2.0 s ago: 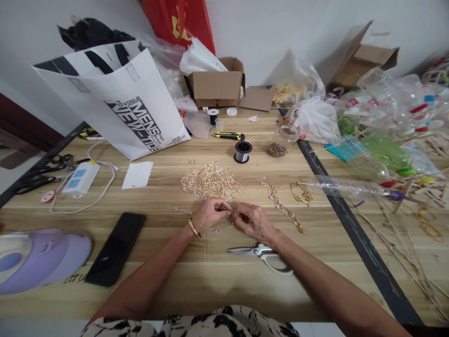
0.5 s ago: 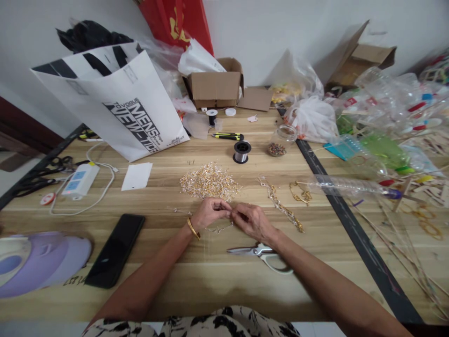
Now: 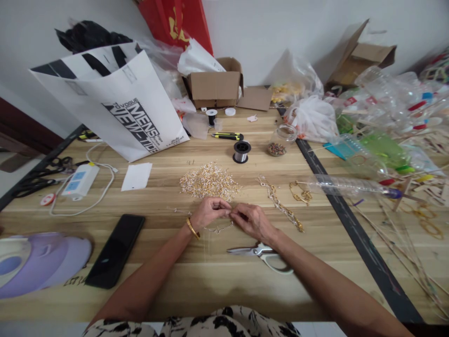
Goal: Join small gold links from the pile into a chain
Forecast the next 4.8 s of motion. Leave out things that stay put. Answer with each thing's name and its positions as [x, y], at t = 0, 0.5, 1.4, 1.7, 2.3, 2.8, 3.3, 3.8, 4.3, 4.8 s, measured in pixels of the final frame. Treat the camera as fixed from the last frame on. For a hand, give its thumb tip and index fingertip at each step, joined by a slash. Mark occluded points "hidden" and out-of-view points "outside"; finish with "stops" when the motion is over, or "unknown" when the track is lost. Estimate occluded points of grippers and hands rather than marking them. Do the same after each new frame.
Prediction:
left hand: [233, 214]/[231, 210] [233, 215]/[231, 212] [231, 212]/[229, 214] [232, 212]/[231, 213] [231, 213]/[229, 216] [230, 211]/[228, 214] [222, 208]/[224, 210] [220, 211]/[223, 212] [222, 211]/[220, 214] [226, 210]/[224, 213]

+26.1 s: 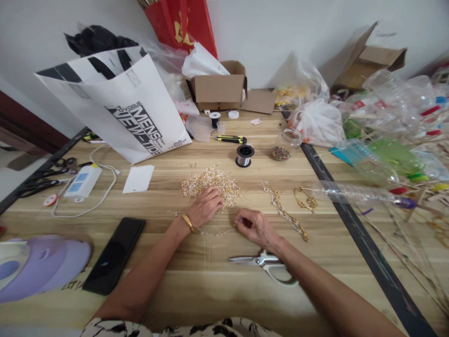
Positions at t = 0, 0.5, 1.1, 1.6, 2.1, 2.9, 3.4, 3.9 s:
small gold link: hidden [228, 207] [230, 215] stops
left hand: [224, 205]/[222, 208] [227, 208]/[225, 210] [230, 217]/[229, 217] stops

